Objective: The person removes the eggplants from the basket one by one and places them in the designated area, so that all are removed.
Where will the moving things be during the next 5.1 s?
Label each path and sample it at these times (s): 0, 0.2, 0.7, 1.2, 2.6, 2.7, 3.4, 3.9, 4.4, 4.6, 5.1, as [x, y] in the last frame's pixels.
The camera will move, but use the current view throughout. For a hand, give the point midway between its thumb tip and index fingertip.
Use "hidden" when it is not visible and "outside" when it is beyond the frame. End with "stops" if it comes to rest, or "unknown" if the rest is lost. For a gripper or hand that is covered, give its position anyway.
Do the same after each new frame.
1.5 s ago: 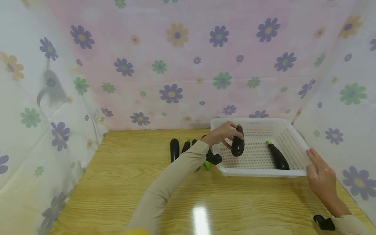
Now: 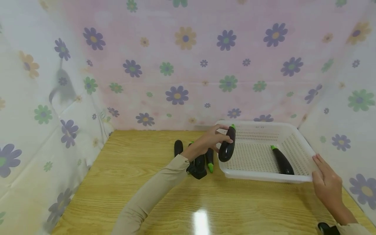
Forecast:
dark purple eggplant: [227, 145] [224, 145] [215, 144] [205, 144] [178, 144] [176, 144] [170, 147] [167, 150] [165, 154] stops
left hand: [235, 134] [231, 134] [222, 133] [213, 133] [183, 134] [181, 134] [174, 138] [172, 141] [169, 145] stops

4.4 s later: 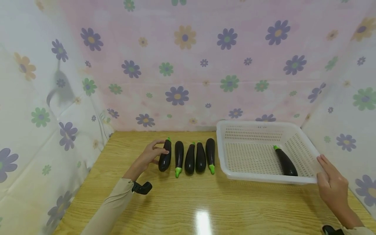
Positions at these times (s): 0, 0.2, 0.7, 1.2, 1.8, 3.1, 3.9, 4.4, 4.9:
left hand: [170, 146] [170, 146] [170, 149] [171, 151] [171, 152] [171, 147] [189, 139] [207, 135] [223, 134]

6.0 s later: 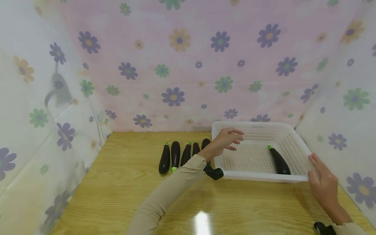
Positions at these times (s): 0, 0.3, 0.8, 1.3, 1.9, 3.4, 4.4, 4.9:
dark purple eggplant: [280, 161] [280, 161] [280, 161] [280, 161] [283, 164] [283, 158] [264, 146] [258, 147]
left hand: [248, 136] [255, 137] [264, 143] [277, 149] [286, 156] [292, 150] [273, 141] [268, 142]

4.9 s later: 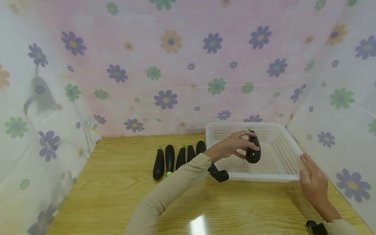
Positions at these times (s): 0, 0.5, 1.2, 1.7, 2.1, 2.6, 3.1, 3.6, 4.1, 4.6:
dark purple eggplant: [253, 148] [247, 150] [240, 151] [235, 155] [229, 158] [216, 158] [205, 160] [195, 163] [186, 166] [175, 167]
left hand: [262, 142] [255, 145] [247, 145] [243, 149] [237, 151] [223, 151] [211, 153] [200, 156] [191, 159] [180, 159]

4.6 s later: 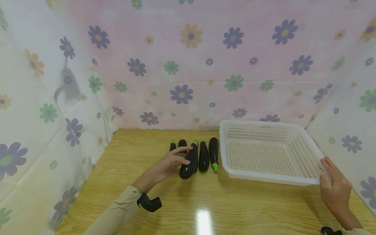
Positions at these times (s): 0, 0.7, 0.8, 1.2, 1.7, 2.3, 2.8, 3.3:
dark purple eggplant: [189, 161] [177, 160] [174, 160] [169, 158] [164, 157] [158, 156] stops
left hand: [194, 155] [182, 154] [179, 154] [175, 152] [169, 151] [163, 151] [162, 151] [157, 148]

